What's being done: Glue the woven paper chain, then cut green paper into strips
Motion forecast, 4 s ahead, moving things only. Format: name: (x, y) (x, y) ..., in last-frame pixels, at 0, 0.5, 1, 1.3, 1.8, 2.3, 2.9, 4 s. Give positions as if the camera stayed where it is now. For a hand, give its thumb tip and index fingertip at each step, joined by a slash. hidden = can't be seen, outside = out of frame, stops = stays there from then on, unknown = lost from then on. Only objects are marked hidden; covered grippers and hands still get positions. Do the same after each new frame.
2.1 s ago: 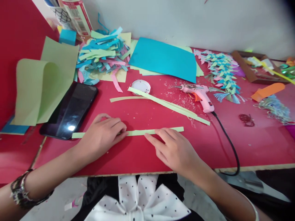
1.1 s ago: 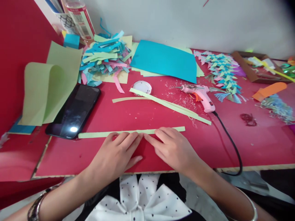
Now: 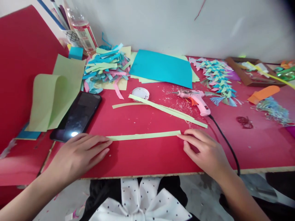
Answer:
light green paper strip: (131, 137) (128, 136) (101, 131) (134, 131) (141, 121) (132, 128) (135, 128) (156, 131)
left hand: (104, 150)/(111, 146) (117, 141)/(114, 135) (147, 129)/(141, 131) (122, 129)/(115, 133) (125, 122)/(129, 102) (121, 130)/(120, 142) (98, 124)/(89, 137) (168, 102)/(150, 112)
right hand: (186, 141)/(179, 136) (156, 138)/(148, 133) (154, 131)/(158, 136) (168, 130)/(170, 138) (174, 124)/(166, 125) (189, 120)/(192, 127) (179, 127)/(182, 136) (173, 46)/(176, 61)

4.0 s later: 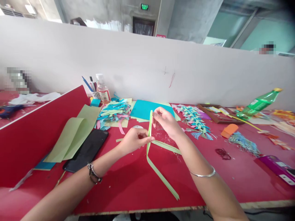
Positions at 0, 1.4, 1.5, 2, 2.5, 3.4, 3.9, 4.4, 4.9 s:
light green paper strip: (148, 157) (146, 155) (146, 156) (143, 155) (143, 156) (146, 133) (142, 126) stops
light green paper strip: hidden hidden hidden (146, 112) (147, 111) (152, 108) (150, 109) (149, 108) (150, 107)
left hand: (155, 137)/(145, 144) (142, 110)/(140, 120) (145, 112)/(143, 122) (143, 109)/(140, 122) (144, 110)/(140, 123) (146, 110)/(144, 122) (144, 108)/(141, 121) (145, 110)/(141, 122) (146, 111)/(143, 123)
right hand: (153, 113)/(156, 116) (145, 113)/(147, 120) (147, 111)/(149, 118) (144, 114)/(148, 121) (145, 112)/(148, 120) (150, 110)/(152, 118) (148, 112)/(150, 119) (145, 113)/(148, 120) (145, 112)/(148, 120)

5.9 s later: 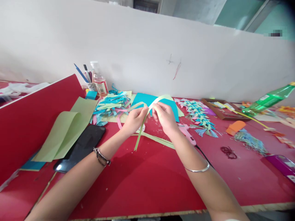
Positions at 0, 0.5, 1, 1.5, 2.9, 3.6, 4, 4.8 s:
light green paper strip: (143, 106) (143, 105) (141, 107) (147, 104) (145, 102) (142, 101) (140, 101) (142, 98)

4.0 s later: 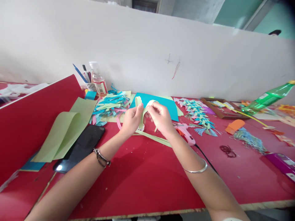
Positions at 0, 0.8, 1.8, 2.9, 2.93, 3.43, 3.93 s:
light green paper strip: (139, 101) (141, 98) (140, 98) hidden hidden hidden (121, 150)
light green paper strip: (151, 103) (152, 102) (149, 105) (178, 87) (179, 87) (144, 129) (132, 124)
right hand: (147, 106)/(152, 115) (150, 104)/(153, 114) (146, 106)/(149, 114) (192, 89)/(187, 96) (196, 88)/(189, 96) (136, 108)/(135, 112) (142, 152)/(143, 154)

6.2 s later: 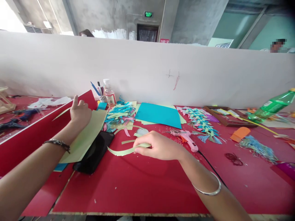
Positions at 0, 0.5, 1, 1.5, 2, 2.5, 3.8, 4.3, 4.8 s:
light green paper strip: (130, 150) (131, 149) (130, 149) (133, 142) hidden hidden (88, 138) stops
long pale green paper strip: (137, 135) (137, 135) (137, 135) (137, 135) (137, 135) (137, 135) (140, 144) (141, 152) (140, 143)
folded light green paper sheet: (78, 135) (84, 136) (87, 136) (84, 139) stops
left hand: (88, 113)/(90, 117) (98, 117)/(102, 114) (100, 123)/(96, 119) (132, 149)/(130, 157) unknown
right hand: (137, 150)/(135, 155) (137, 150)/(135, 153) (138, 149)/(136, 153) (138, 142)/(139, 147) (144, 131)/(145, 136) (155, 136)/(154, 136) (151, 155)/(151, 155) (142, 153)/(136, 151) (148, 141)/(152, 149)

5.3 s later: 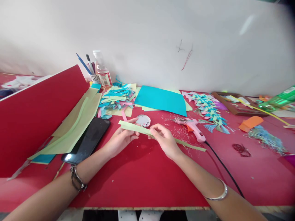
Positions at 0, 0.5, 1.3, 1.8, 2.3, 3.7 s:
long pale green paper strip: (139, 129) (138, 129) (140, 133) (141, 132) (143, 132) (147, 136)
left hand: (135, 131)/(139, 119) (133, 124)/(136, 123) (143, 133)/(141, 136) (141, 132)/(141, 133) (138, 128)/(140, 138) (136, 128)/(140, 131)
right hand: (150, 129)/(150, 132) (150, 132)/(151, 134) (147, 136)/(147, 140) (147, 137)/(146, 140) (149, 133)/(149, 138) (145, 138)/(143, 145)

